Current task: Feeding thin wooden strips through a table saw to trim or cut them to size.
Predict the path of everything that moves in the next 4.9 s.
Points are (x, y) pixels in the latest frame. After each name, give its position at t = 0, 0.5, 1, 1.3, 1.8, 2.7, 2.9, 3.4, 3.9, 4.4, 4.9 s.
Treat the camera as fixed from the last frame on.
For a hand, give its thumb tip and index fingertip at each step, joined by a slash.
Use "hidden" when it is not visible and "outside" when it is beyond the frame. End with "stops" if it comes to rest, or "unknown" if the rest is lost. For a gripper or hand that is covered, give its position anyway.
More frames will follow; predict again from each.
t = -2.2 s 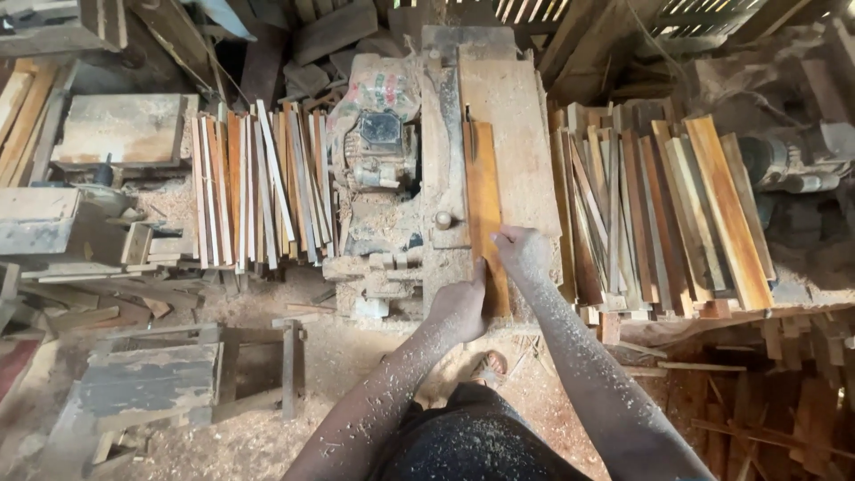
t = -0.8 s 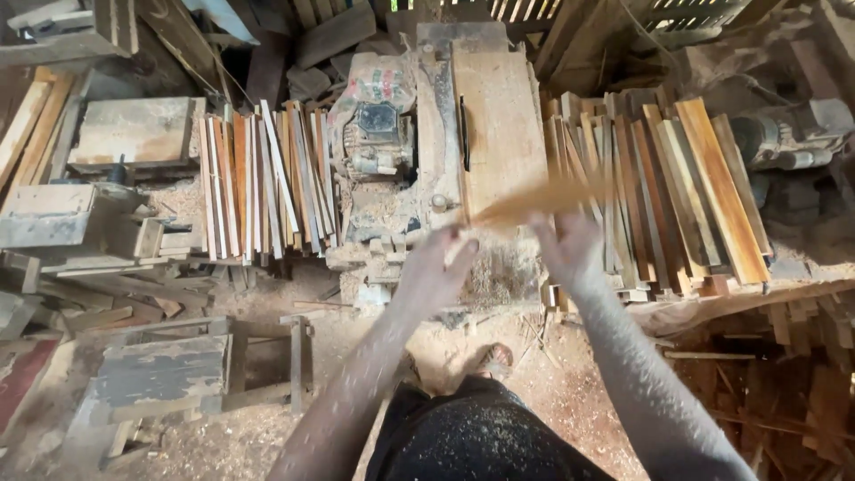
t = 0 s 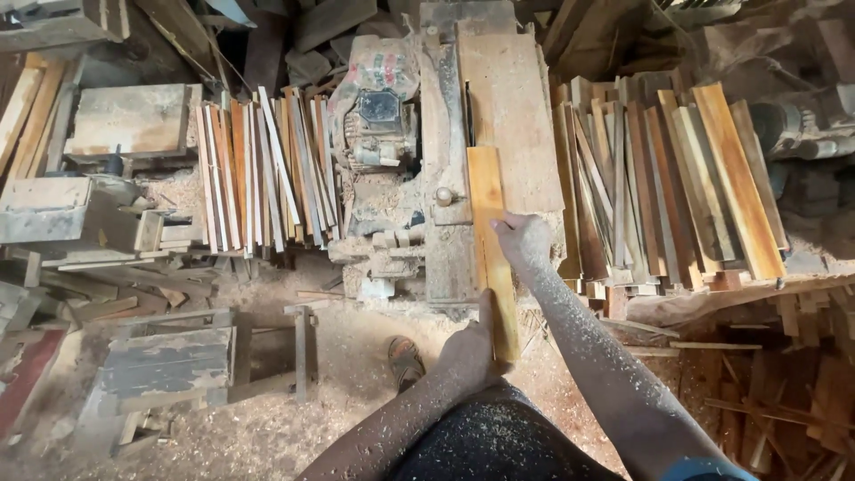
yellow-orange wooden plank: (493, 251) (488, 227) (486, 183) (485, 162) (492, 256) (638, 193) (647, 194) (522, 209) (489, 267) (488, 257) (506, 252)
thin pale offcut strip: hidden hidden hidden hidden (474, 230) (619, 175) (622, 172) (603, 172) stops
left hand: (513, 370)/(486, 295) (486, 338)/(484, 270) (478, 277)/(479, 224) (487, 232)/(478, 211) (490, 332)/(482, 317) (626, 258)/(613, 249) (660, 252)/(625, 238) (532, 271)/(519, 265) (499, 339)/(485, 336) (493, 326)/(485, 325) (508, 324)/(497, 321)
right hand: (488, 228)/(494, 222) (482, 201)/(486, 195) (486, 204)/(490, 192) (481, 186)/(486, 183) (496, 271)/(507, 285) (638, 205)/(647, 201) (646, 205)/(649, 204) (527, 213)/(536, 210) (489, 236)/(491, 231) (484, 223)/(489, 218) (479, 226)/(501, 227)

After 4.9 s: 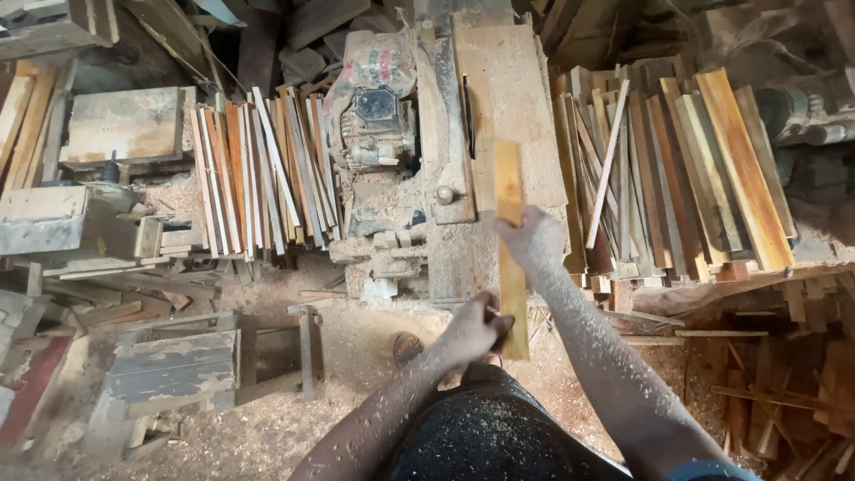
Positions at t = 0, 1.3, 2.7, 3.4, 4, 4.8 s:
yellow-orange wooden plank: (510, 249) (514, 220) (514, 220) (514, 220) (514, 220) (516, 245)
left hand: (516, 323)/(504, 320) (448, 195)/(446, 202) (446, 235)/(426, 221) (451, 198)/(451, 203) (447, 199)/(451, 204) (514, 316)/(515, 322)
right hand: (482, 224)/(504, 224) (469, 201)/(462, 200) (458, 205)/(459, 199) (470, 205)/(462, 206) (468, 205)/(460, 205) (493, 223)/(518, 217)

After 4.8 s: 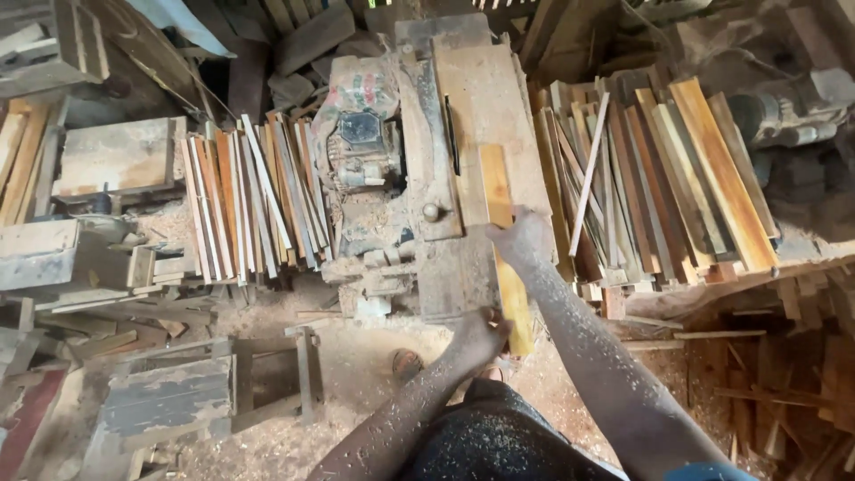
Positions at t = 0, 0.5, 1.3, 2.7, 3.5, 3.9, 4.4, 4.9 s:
yellow-orange wooden plank: (505, 249) (480, 265) (478, 250) (464, 175) (480, 261) (522, 207) (481, 261) (481, 253)
left hand: (506, 321)/(507, 326) (500, 355)/(478, 343) (488, 362)/(464, 294) (465, 270)/(463, 217) (496, 335)/(486, 348) (468, 271)/(462, 250) (504, 362)/(475, 314) (492, 367)/(476, 296)
right hand: (481, 229)/(506, 221) (470, 242)/(477, 239) (472, 222)/(479, 213) (464, 191)/(468, 186) (492, 278)/(489, 270) (533, 229)/(477, 202) (485, 246)/(487, 253) (477, 227)/(484, 244)

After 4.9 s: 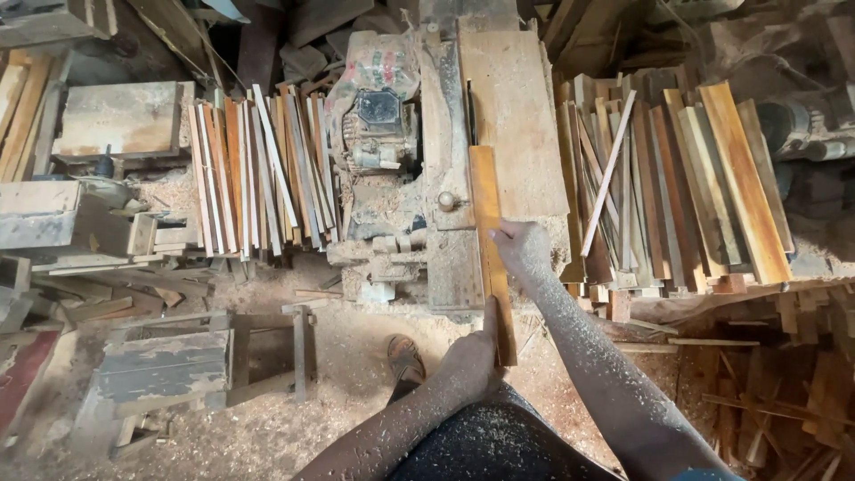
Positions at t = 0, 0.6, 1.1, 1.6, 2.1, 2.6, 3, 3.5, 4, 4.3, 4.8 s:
yellow-orange wooden plank: (493, 254) (486, 199) (478, 160) (492, 259) (554, 233) (498, 269) (486, 264) (484, 251) (481, 218) (480, 204) (476, 173)
narrow orange wooden strip: hidden hidden hidden (476, 240) (538, 217) (535, 205) stops
left hand: (498, 370)/(488, 297) (491, 308)/(483, 244) (475, 264)/(477, 229) (500, 344)/(489, 336) (542, 314)/(530, 319) (510, 341)/(504, 347) (489, 383)/(481, 308) (493, 365)/(483, 292) (505, 335)/(480, 264) (495, 312)/(482, 293) (488, 278)/(478, 260)
right hand: (492, 227)/(498, 245) (485, 191)/(485, 194) (479, 195)/(482, 193) (502, 286)/(506, 295) (553, 265)/(561, 255) (505, 255)/(507, 257) (488, 222)/(482, 220) (480, 211)/(481, 206) (489, 230)/(492, 232) (483, 240)/(484, 238) (478, 211)/(479, 208)

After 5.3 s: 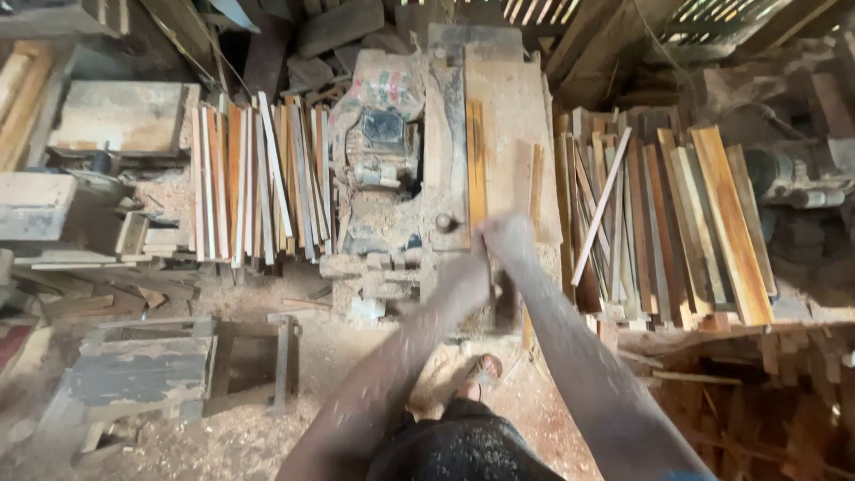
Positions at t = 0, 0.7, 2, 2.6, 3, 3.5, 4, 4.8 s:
yellow-orange wooden plank: (477, 198) (561, 206) (482, 257) (481, 222) (478, 201) (485, 304) (511, 255) (513, 245)
narrow orange wooden strip: (534, 224) (534, 224) (534, 224) (534, 224) (534, 224) (534, 224) (534, 224) (541, 254)
left hand: (504, 291)/(484, 263) (479, 306)/(466, 260) (483, 382)/(481, 306) (483, 333)/(477, 302) (479, 297)/(476, 243) (496, 387)/(478, 378) (530, 345)/(515, 339) (524, 319)/(504, 302)
right hand: (483, 229)/(484, 228) (532, 237)/(531, 240) (477, 231)/(480, 228) (476, 250)/(478, 246) (477, 222)/(478, 219) (489, 330)/(499, 356) (515, 300)/(522, 299) (578, 286)/(584, 283)

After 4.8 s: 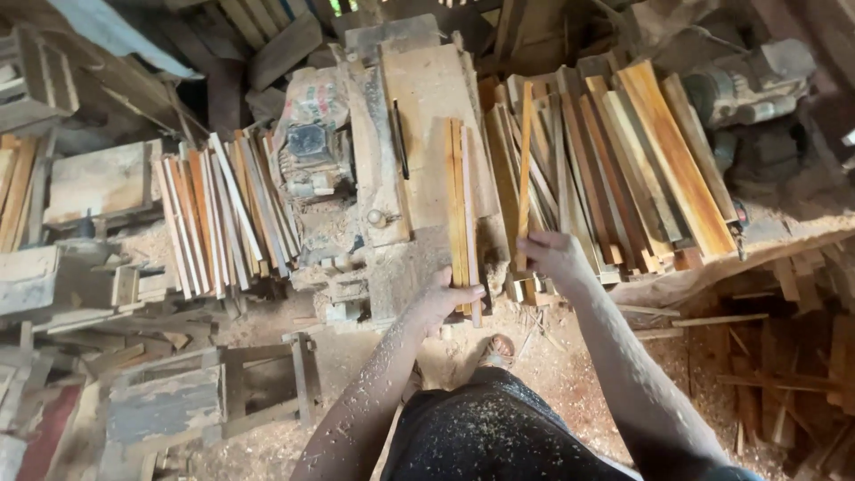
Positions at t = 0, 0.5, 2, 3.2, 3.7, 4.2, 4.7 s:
yellow-orange wooden plank: (456, 218) (442, 211) (188, 219) stops
narrow orange wooden strip: (472, 220) (453, 213) hidden hidden hidden hidden hidden
wide orange-brown board: (676, 158) (676, 158) (676, 158) (676, 158) (679, 139) (566, 197) (474, 249)
left hand: (473, 288)/(458, 275) (467, 305)/(454, 291) (198, 254)/(196, 240) (585, 216)/(578, 182) (661, 201)/(641, 190) (574, 230)/(558, 219) (479, 276)/(470, 267)
right hand: (512, 244)/(525, 240) (455, 300)/(460, 289) (229, 259)/(230, 244) (622, 176)/(644, 159) (657, 173)/(675, 163) (580, 202)/(574, 207) (467, 213)/(476, 202)

